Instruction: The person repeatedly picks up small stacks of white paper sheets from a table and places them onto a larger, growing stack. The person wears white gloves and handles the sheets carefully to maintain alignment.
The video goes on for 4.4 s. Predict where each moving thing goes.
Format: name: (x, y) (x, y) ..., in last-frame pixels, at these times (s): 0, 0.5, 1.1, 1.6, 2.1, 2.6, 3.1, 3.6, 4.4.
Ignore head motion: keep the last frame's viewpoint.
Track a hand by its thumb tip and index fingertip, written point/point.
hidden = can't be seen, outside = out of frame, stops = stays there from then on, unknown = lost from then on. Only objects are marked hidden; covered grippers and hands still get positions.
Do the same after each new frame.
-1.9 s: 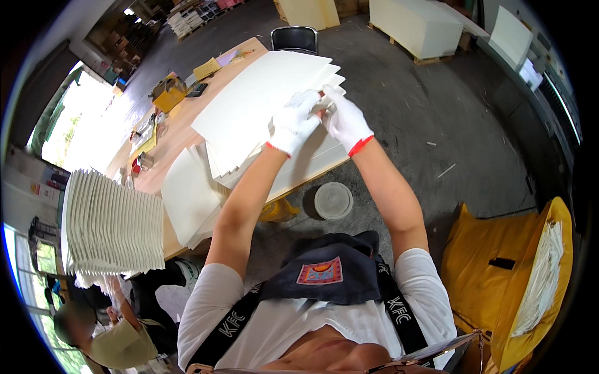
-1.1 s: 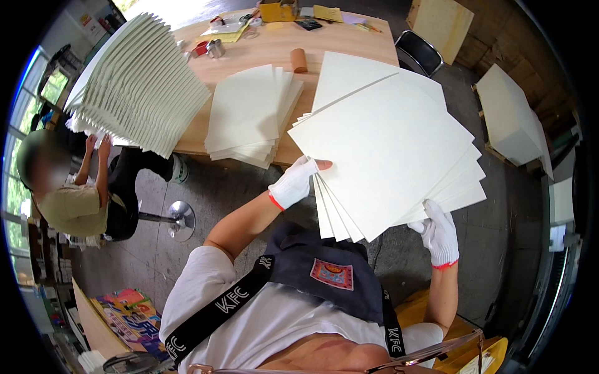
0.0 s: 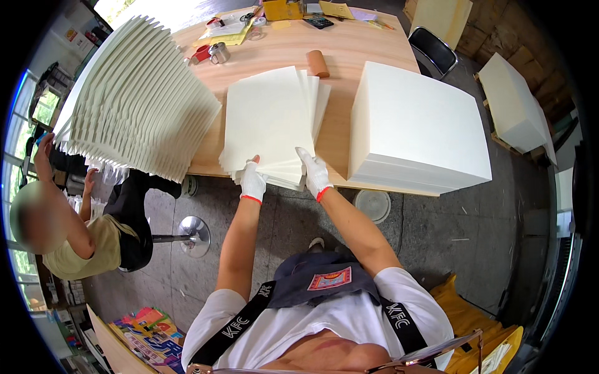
fanned batch of white paper sheets: (424, 117) (424, 117) (424, 117) (424, 117) (471, 143) stops
left hand: (256, 157)/(255, 154) (249, 152)/(251, 150) (349, 164)/(350, 143) (465, 151)/(468, 143) (471, 157)/(476, 150) (474, 158)/(481, 144) (472, 155)/(477, 151) stops
right hand: (299, 148)/(304, 163) (298, 150)/(294, 156) (458, 208)/(450, 207) (479, 167)/(480, 172) (493, 153)/(480, 159) stops

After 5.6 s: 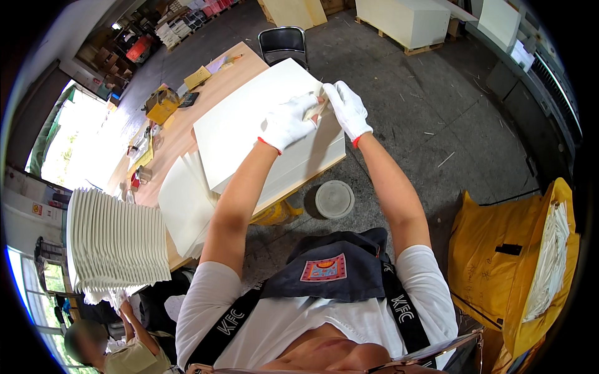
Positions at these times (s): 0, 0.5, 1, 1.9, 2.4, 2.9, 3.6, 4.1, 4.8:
right hand: (328, 86)/(332, 95) (329, 106)/(340, 103) (326, 87)/(328, 96) (329, 90)/(331, 95) (328, 90)/(332, 97) (329, 89)/(333, 97) (330, 104)/(344, 106) (320, 98)/(330, 96) (330, 90)/(330, 94)

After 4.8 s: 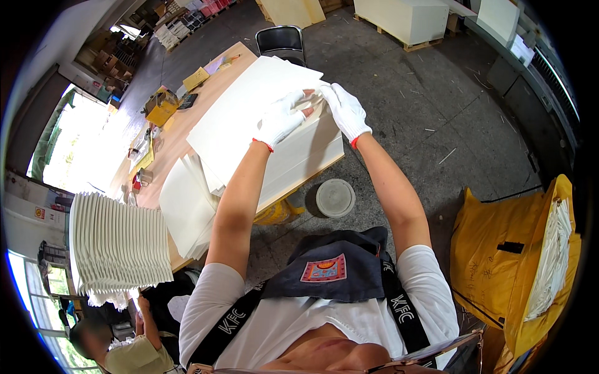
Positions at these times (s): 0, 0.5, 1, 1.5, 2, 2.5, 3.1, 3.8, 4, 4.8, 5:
right hand: (325, 89)/(325, 93) (325, 89)/(326, 94) (325, 90)/(328, 95) (325, 90)/(329, 97) (328, 91)/(331, 97) (325, 110)/(338, 106) (325, 89)/(326, 94) (324, 91)/(326, 93) (325, 90)/(326, 93) (325, 90)/(330, 100) (325, 91)/(330, 99)

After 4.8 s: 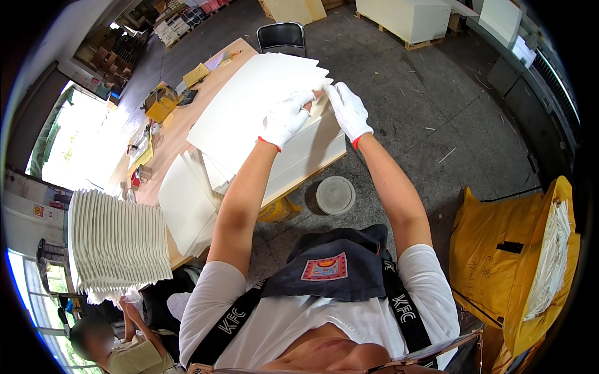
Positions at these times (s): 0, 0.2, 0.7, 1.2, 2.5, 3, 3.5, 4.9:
fanned batch of white paper sheets: (248, 109) (248, 110) (249, 112) (253, 111) (175, 206) (181, 203) stops
left hand: (311, 106)/(318, 98) (315, 111)/(319, 100) (313, 110)/(320, 92) (278, 180)/(282, 173) (192, 234)/(192, 230) (197, 231)/(198, 228) (205, 241)/(196, 237) (315, 114)/(313, 98)
right hand: (328, 87)/(333, 97) (329, 88)/(333, 96) (334, 84)/(341, 89) (279, 118)/(277, 119) (201, 205)/(210, 203) (207, 201)/(219, 198) (290, 218)/(291, 227) (329, 88)/(332, 99)

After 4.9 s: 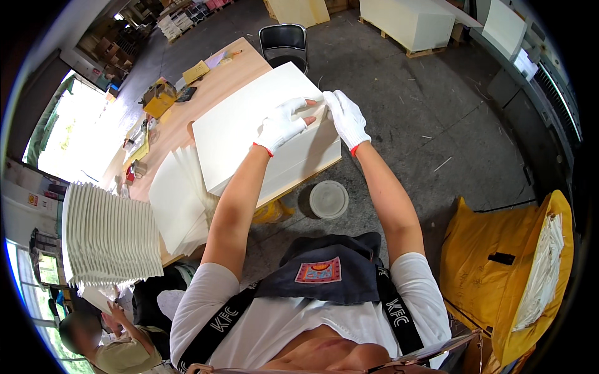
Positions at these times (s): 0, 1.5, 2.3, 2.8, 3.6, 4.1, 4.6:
right hand: (328, 94)/(330, 104) (327, 95)/(330, 103) (328, 95)/(331, 103) (320, 122)/(326, 108) (332, 108)/(345, 110) (323, 95)/(327, 104) (326, 95)/(330, 105)

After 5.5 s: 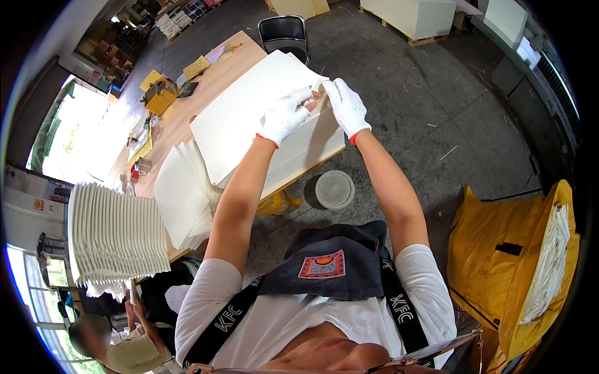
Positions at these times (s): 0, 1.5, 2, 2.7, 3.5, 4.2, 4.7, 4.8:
right hand: (326, 85)/(330, 91) (327, 100)/(342, 100) (320, 92)/(329, 91) (327, 86)/(330, 93) (328, 87)/(330, 93) (329, 94)/(341, 98) (326, 85)/(328, 92) (327, 85)/(330, 94)

